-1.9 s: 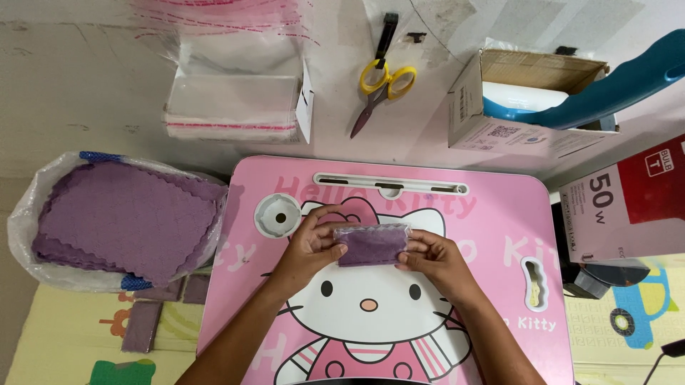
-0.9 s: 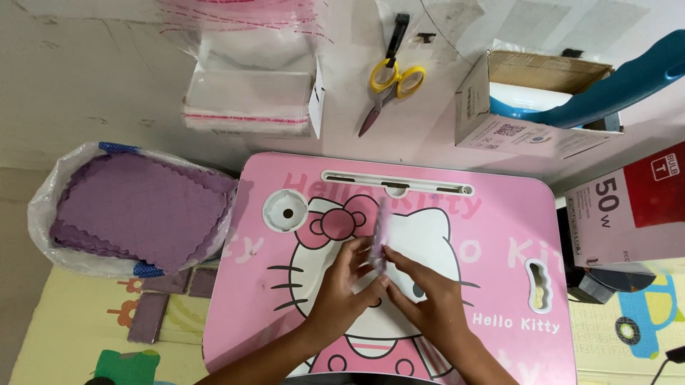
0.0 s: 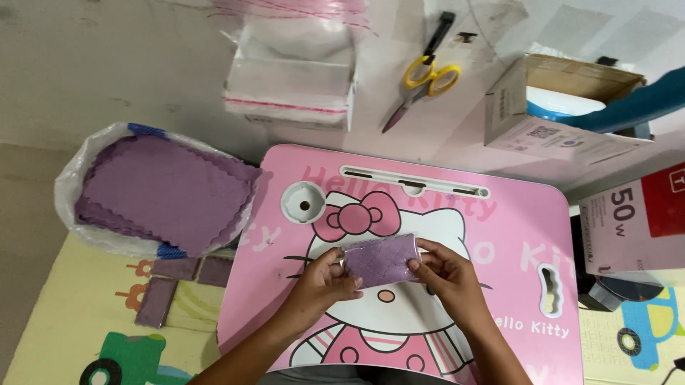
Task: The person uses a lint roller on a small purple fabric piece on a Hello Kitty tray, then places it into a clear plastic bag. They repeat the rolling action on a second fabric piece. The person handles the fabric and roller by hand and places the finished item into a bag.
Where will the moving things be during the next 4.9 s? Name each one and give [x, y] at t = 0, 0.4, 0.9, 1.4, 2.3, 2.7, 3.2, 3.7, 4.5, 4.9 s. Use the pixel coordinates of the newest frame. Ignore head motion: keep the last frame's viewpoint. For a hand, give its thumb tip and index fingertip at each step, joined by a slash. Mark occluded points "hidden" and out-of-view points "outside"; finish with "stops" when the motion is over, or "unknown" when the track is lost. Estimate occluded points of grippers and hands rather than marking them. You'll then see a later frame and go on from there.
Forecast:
folded purple cloth in clear plastic bag: [381, 261] [356, 264] [243, 268] [135, 341] [177, 306] [184, 304] stops
purple and gray scalloped cloth: [166, 195] [166, 195] [166, 195] [166, 195] [166, 195] [166, 195] [166, 195] [150, 188] [281, 181] [439, 313]
left hand: [362, 279]/[364, 254] [330, 276]/[333, 264] [220, 292]/[224, 274] [127, 367]/[130, 360] [173, 325]/[155, 334] [166, 327]/[142, 340] [178, 278]/[155, 264] [163, 232]/[164, 233] [154, 198]/[164, 180] [391, 299]/[399, 298]
right hand: [412, 265]/[409, 242] [385, 267]/[384, 244] [364, 260]/[361, 239] [361, 254]/[360, 244] [359, 252]/[359, 241] [362, 254]/[361, 243] [312, 255]/[307, 228] [229, 210]/[206, 189] [363, 167]/[360, 171] [498, 317]/[503, 305]

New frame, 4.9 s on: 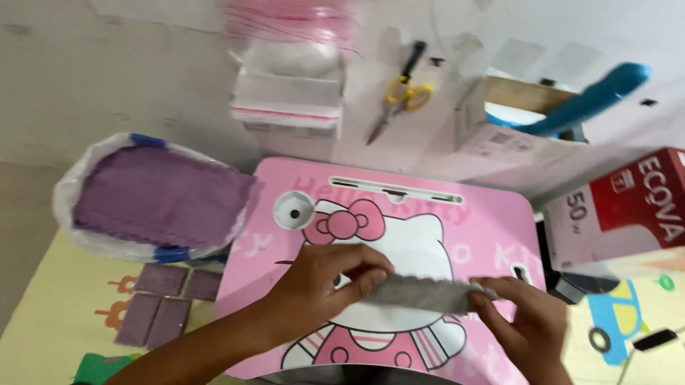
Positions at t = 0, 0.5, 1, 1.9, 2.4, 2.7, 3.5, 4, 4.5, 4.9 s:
purple and gray scalloped cloth: [423, 294] [384, 277] [387, 280] [391, 277] [387, 274] [385, 269] [383, 269] [378, 272] [379, 271] [383, 268]
blue lint roller: [557, 118] [557, 118] [557, 118] [649, 139] [450, 339] [403, 296] [408, 323] [400, 248] [406, 278] [407, 343]
left hand: [382, 276]/[388, 276] [371, 255]/[379, 231] [373, 273]/[379, 246] [370, 266]/[377, 239] [368, 257]/[372, 233] [353, 236]/[366, 219] [358, 246]/[362, 226] [354, 245]/[358, 222] [351, 243]/[356, 221] [359, 248]/[356, 221]
right hand: [474, 296]/[477, 287] [431, 223]/[436, 210] [576, 127]/[535, 120] [683, 203]/outside [482, 384]/[474, 353] [417, 336]/[417, 306] [419, 366]/[418, 334] [400, 287]/[410, 255] [413, 322]/[416, 286] [435, 377]/[423, 352]

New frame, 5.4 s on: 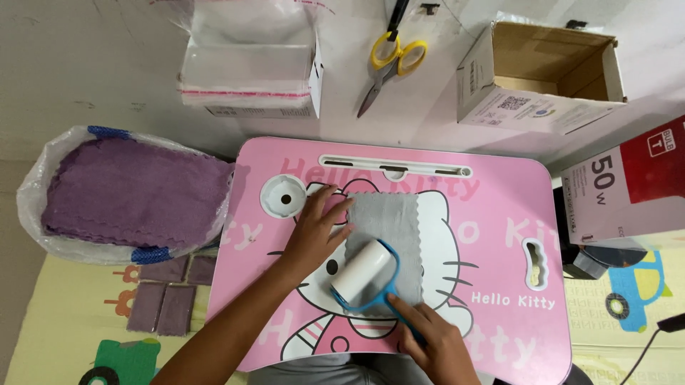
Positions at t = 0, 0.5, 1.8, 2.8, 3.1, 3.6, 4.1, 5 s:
blue lint roller: [377, 289] [408, 323] [405, 326] [414, 306] [411, 302] [375, 204] [406, 324] [411, 255]
left hand: [352, 224]/[352, 198] [354, 230]/[356, 207] [357, 234]/[357, 211] [354, 233]/[354, 208] [353, 232]/[354, 208] [326, 212]/[333, 186] [355, 233]/[357, 208] [352, 232]/[355, 206]
right hand: [403, 326]/[391, 297] [420, 370]/[424, 337] [399, 368]/[420, 332] [423, 354]/[428, 316] [425, 348]/[424, 311] [385, 246]/[385, 212] [403, 350]/[412, 329] [419, 302]/[422, 264]

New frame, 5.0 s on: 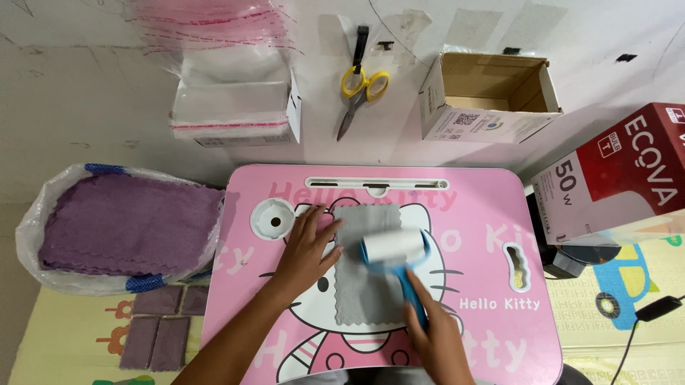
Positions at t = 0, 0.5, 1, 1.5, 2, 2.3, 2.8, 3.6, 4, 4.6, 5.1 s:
blue lint roller: [397, 263] [403, 321] [362, 281] [399, 329] [357, 220] [375, 266] [396, 312] [405, 312] [504, 291] [555, 51] [506, 93]
left hand: [341, 246]/[342, 221] [342, 246]/[343, 222] [331, 238]/[340, 221] [343, 248]/[344, 225] [313, 229]/[317, 202] [325, 237]/[339, 223] [342, 247]/[345, 228] stops
right hand: [408, 307]/[409, 270] [433, 353]/[418, 330] [386, 316]/[372, 287] [403, 368]/[412, 335] [367, 253]/[364, 226] [387, 309]/[385, 275] [406, 356]/[409, 320] [417, 354]/[418, 319] [540, 360]/[545, 313] [672, 59]/[575, 48] [567, 77]/[525, 80]

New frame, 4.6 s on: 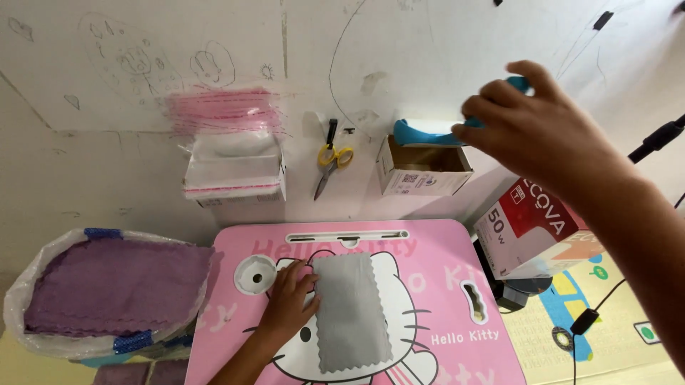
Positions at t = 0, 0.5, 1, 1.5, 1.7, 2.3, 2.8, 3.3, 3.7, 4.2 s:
purple and gray scalloped cloth: [350, 312] [350, 312] [351, 311] [352, 307] [352, 306] [353, 288] [358, 309] stops
blue lint roller: [449, 135] [429, 160] [438, 160] stops
left hand: [319, 297]/[317, 279] [319, 296]/[318, 279] [319, 294]/[319, 276] [315, 274]/[318, 258] [316, 263]/[314, 253] [323, 248]/[325, 245] [324, 331]/[327, 333] [316, 333]/[326, 336] [314, 332]/[323, 338] [311, 336]/[324, 338]
right hand: [511, 139]/[458, 133] [462, 150]/[438, 151] [468, 166]/[412, 154] [374, 268]/[370, 256] [369, 258]/[365, 249] [381, 248]/[376, 241] [393, 337]/[393, 331] [391, 339]/[389, 336] stops

